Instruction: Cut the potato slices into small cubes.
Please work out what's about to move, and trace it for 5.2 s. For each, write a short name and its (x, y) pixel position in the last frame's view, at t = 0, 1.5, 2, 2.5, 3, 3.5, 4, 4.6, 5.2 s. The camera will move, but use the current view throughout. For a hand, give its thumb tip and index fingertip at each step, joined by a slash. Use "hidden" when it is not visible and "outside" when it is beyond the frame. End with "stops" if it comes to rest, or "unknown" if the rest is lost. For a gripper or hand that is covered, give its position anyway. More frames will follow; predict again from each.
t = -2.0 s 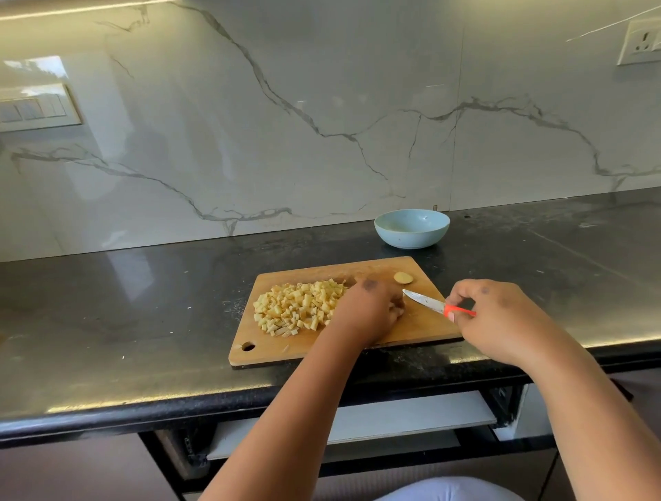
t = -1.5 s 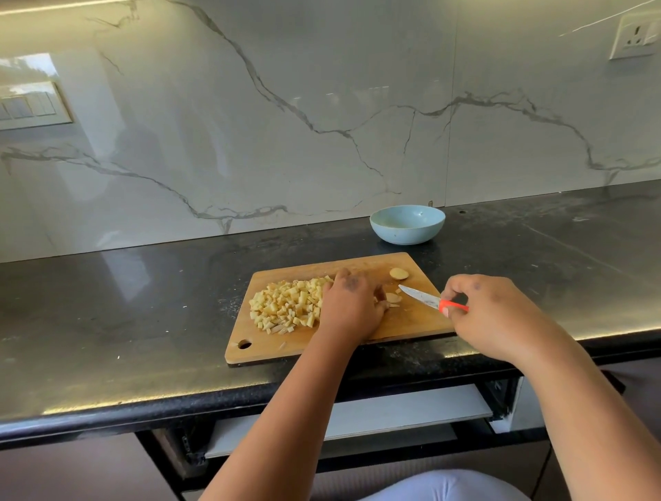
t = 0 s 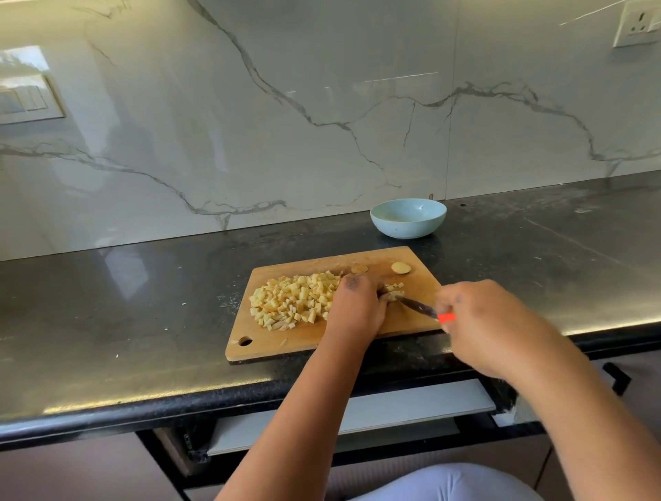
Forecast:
small knife with orange handle: (431, 312) (405, 307) (444, 295) (448, 296) (434, 295) (441, 289) (447, 284) (448, 283) (430, 293)
potato slice cut in strips: (390, 293) (386, 293) (392, 291) (394, 296) (359, 306) (359, 306) hidden hidden hidden
round pale potato slice: (401, 268) (401, 268) (401, 268) (401, 268) (401, 268) (401, 268) (402, 266) (394, 279) (369, 268)
left hand: (388, 287)/(385, 288) (371, 303)/(378, 316) (388, 283)/(375, 282) (394, 288)/(385, 296) (363, 263)/(370, 262) (361, 266)/(378, 268) (406, 267)/(398, 250) (396, 270)/(393, 267) (365, 262)/(367, 253)
right hand: (452, 322)/(439, 322) (424, 325)/(414, 325) (452, 293)/(456, 298) (457, 293)/(460, 297) (442, 295)/(444, 296) (450, 290)/(449, 291) (461, 286)/(457, 290) (460, 283)/(458, 286) (448, 307)/(444, 300)

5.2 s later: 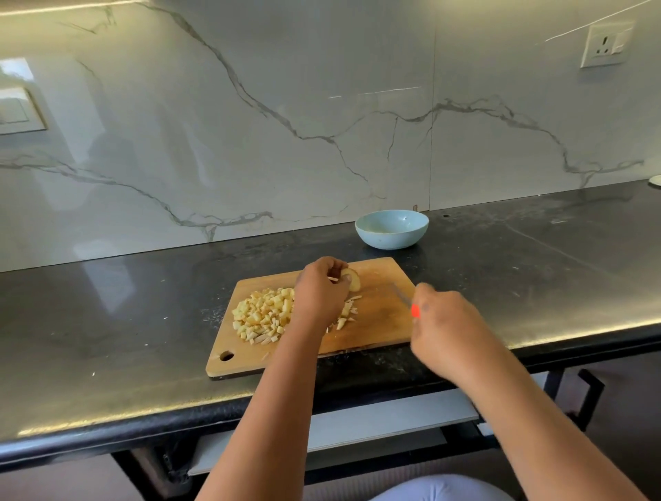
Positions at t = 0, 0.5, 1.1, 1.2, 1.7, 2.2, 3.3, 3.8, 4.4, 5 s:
small knife with orange handle: (409, 304) (414, 307) (426, 324) (428, 312) (404, 309) (391, 300) (383, 299) (431, 310) (424, 314) (452, 297)
round pale potato slice: (351, 280) (384, 295) (385, 298) (386, 298) (387, 301) stops
left hand: (347, 273)/(350, 264) (381, 287)/(382, 291) (388, 291)/(382, 293) (389, 292)/(380, 299) (386, 293)/(383, 295) (375, 299)/(386, 299) (372, 309)/(377, 321) (374, 307)/(383, 312) (377, 305)/(388, 288) (407, 308)/(385, 292)
right hand: (427, 317)/(422, 311) (430, 316)/(419, 309) (444, 332)/(434, 331) (445, 320)/(438, 319) (421, 321)/(410, 313) (414, 319)/(399, 317) (399, 321)/(388, 314) (440, 313)/(437, 317) (428, 311)/(431, 314) (457, 297)/(460, 304)

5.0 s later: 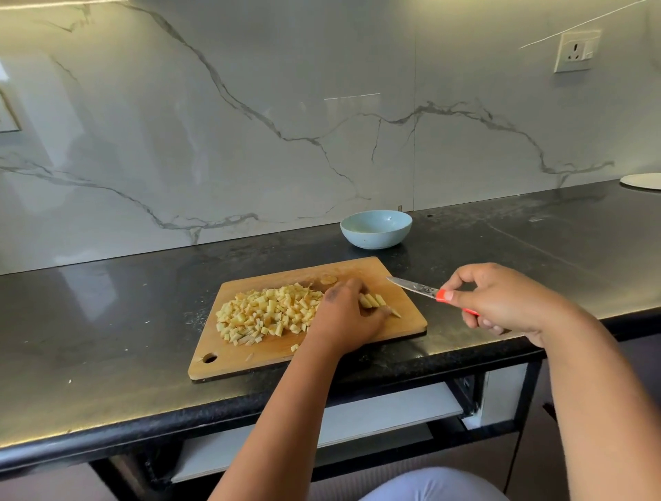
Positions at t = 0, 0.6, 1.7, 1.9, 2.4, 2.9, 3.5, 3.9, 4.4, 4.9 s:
small knife with orange handle: (433, 293) (412, 299) (398, 300) (393, 295) (388, 300) (378, 299) (415, 312) (398, 302) (380, 306) (383, 310)
left hand: (390, 305)/(370, 291) (386, 295)/(385, 290) (373, 297)/(364, 282) (370, 294)/(363, 282) (367, 296)/(363, 289) (367, 297)/(365, 292) stops
right hand: (437, 293)/(441, 300) (417, 295)/(419, 301) (408, 304)/(406, 301) (404, 302)/(401, 296) (402, 303)/(395, 303) (387, 298)/(391, 310) (420, 301)/(428, 309) (407, 302)/(410, 303) (394, 309)/(391, 318) (399, 317)/(395, 320)

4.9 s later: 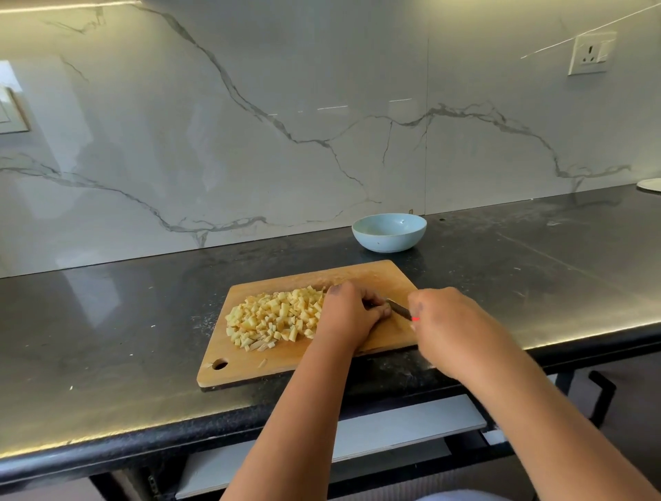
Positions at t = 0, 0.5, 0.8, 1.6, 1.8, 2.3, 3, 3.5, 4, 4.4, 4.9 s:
small knife with orange handle: (406, 314) (414, 301) (406, 311) (411, 324) (395, 316) (410, 314) (411, 328) (390, 317) (420, 327) (411, 314) (426, 300)
left hand: (388, 303)/(385, 299) (389, 306)/(376, 277) (384, 307)/(375, 291) (383, 309)/(376, 295) (384, 310)/(376, 297) (366, 292)/(369, 282) (358, 311)/(370, 311) (358, 314)/(365, 320) (360, 312)/(364, 323) (400, 323)/(377, 288) (351, 274)/(352, 275)
right hand: (423, 322)/(419, 326) (422, 298)/(428, 307) (418, 312)/(417, 315) (430, 326)/(425, 334) (410, 321)/(408, 329) (415, 307)/(413, 299) (429, 330)/(421, 339) (403, 320)/(402, 324) (427, 328)/(430, 334) (416, 310)/(418, 316) (430, 298)/(433, 306)

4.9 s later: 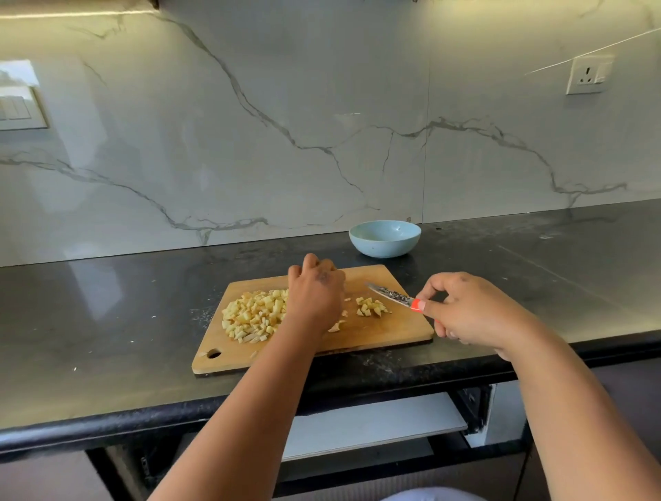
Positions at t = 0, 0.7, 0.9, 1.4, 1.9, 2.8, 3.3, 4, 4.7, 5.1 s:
small knife with orange handle: (409, 302) (411, 305) (402, 304) (390, 304) (399, 301) (417, 290) (425, 289) (402, 310) (388, 314) (405, 322)
round pale potato slice: (370, 307) (360, 309) (330, 315) (330, 315) (330, 315) hidden hidden hidden hidden hidden
thin yellow potato slice: (334, 284) (334, 284) (334, 284) (334, 284) (335, 282) (373, 297) (372, 300) stops
left hand: (343, 275)/(344, 277) (362, 300)/(356, 305) (348, 293)/(345, 287) (324, 281)/(327, 279) (335, 279)/(334, 270) (373, 293)/(380, 292) (363, 311)/(376, 295) stops
right hand: (413, 299)/(416, 307) (418, 302)/(420, 307) (409, 300)/(411, 306) (395, 302)/(395, 304) (405, 300)/(408, 303) (424, 288)/(428, 295) (435, 295)/(440, 309) (420, 316)/(412, 313) (411, 324)/(400, 324) (428, 327)/(418, 330)

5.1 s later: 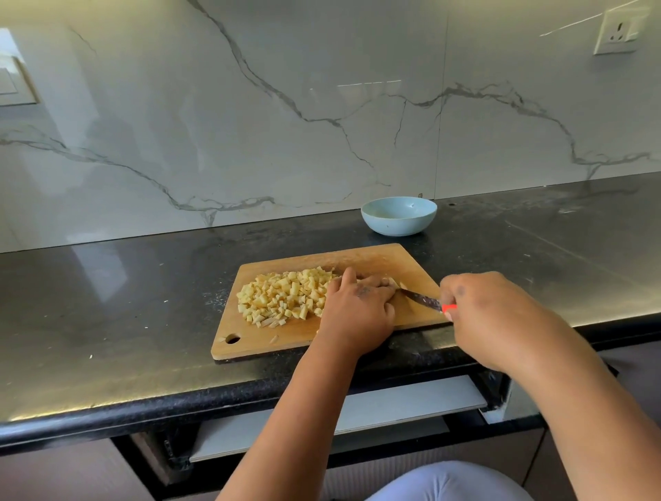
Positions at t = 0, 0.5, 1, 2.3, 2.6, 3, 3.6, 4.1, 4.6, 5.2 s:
small knife with orange handle: (434, 304) (422, 297) (440, 309) (428, 306) (433, 300) (453, 283) (446, 280) (449, 280) (445, 283) (449, 279)
left hand: (387, 296)/(396, 279) (386, 295)/(393, 283) (387, 296)/(393, 282) (387, 297)/(393, 282) (386, 295)/(392, 288) (380, 280)/(381, 271) (404, 282)/(413, 267) (378, 275)/(385, 261) (395, 278)/(388, 275) (415, 281)/(394, 280)
right hand: (459, 309)/(449, 312) (451, 302)/(434, 301) (462, 314)/(452, 313) (449, 314)/(434, 311) (454, 302)/(443, 302) (463, 279)/(459, 287) (456, 279)/(452, 284) stops

